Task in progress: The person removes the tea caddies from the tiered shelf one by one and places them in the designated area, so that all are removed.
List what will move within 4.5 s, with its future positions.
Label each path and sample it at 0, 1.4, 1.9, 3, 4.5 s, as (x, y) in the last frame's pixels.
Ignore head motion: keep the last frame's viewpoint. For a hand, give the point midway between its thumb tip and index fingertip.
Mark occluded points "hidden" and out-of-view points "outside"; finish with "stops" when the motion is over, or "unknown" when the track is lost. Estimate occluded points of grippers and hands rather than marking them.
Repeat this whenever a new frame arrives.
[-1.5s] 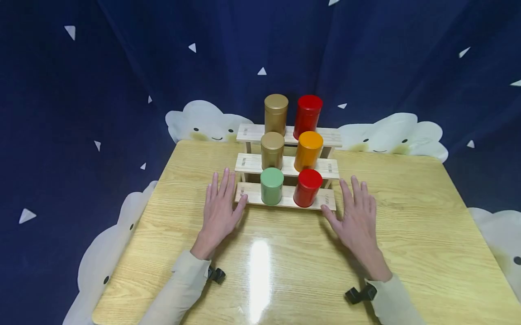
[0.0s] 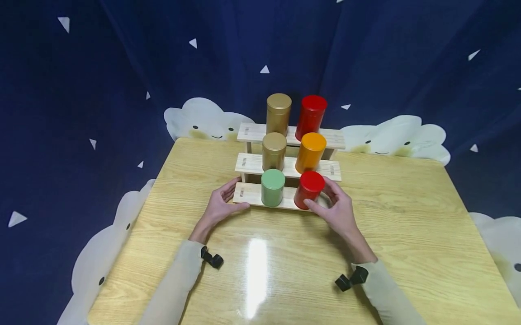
red tea caddy: (309, 190) (308, 190) (309, 191) (330, 193) (354, 189)
right hand: (314, 187) (308, 191) (309, 192) (330, 195) (354, 189)

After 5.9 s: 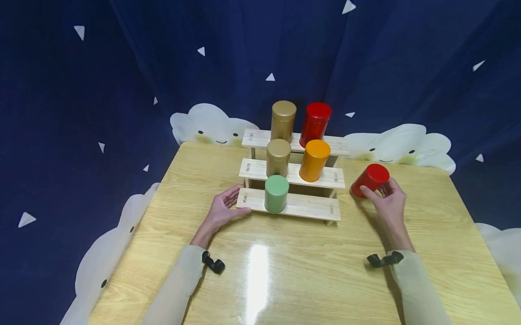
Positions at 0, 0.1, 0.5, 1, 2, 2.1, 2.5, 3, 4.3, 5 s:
red tea caddy: (370, 180) (369, 180) (366, 176) (364, 173) stops
right hand: (371, 180) (369, 179) (366, 175) (365, 171) (366, 170) (367, 170) (370, 173) (375, 183) (345, 189) (311, 194)

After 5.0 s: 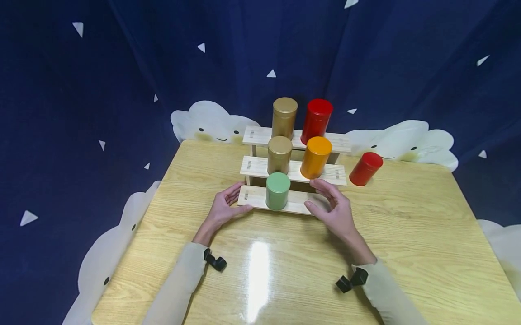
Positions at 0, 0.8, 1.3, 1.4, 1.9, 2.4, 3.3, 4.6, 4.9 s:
green tea caddy: (278, 191) (278, 191) (278, 191) (278, 191) (278, 191) (278, 191) (278, 191) (296, 194) (304, 195)
right hand: (312, 192) (294, 192) (287, 192) (285, 192) (280, 192) (279, 193) (280, 193) (298, 196) (305, 198)

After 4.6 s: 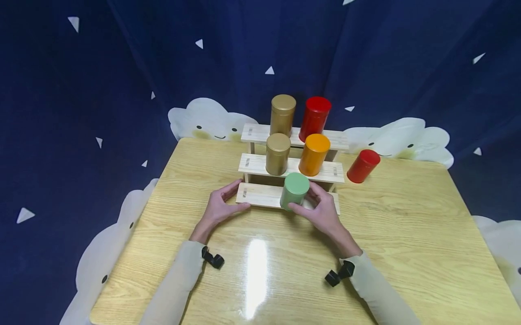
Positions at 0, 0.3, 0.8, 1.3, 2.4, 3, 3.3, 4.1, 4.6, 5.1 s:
green tea caddy: (295, 191) (302, 192) (315, 193) (330, 192) (371, 184) (380, 181) (385, 182) (392, 179) stops
right hand: (296, 193) (303, 195) (316, 196) (330, 195) (371, 187) (380, 185) (385, 184) (391, 180) stops

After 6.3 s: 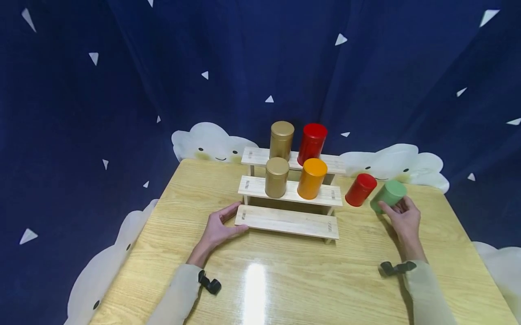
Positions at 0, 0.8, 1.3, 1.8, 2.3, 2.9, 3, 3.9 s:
right hand: (388, 197) (403, 192) (400, 190) (376, 190) (350, 190) (333, 186) (331, 185) (314, 181)

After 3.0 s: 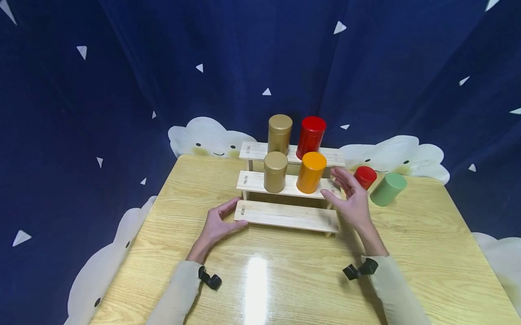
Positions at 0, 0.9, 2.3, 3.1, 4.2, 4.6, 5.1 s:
orange tea caddy: (312, 172) (311, 172) (318, 175) (350, 176) (378, 181) (387, 183) (397, 185)
right hand: (331, 179) (314, 175) (318, 176) (349, 178) (378, 182) (386, 184) (396, 187)

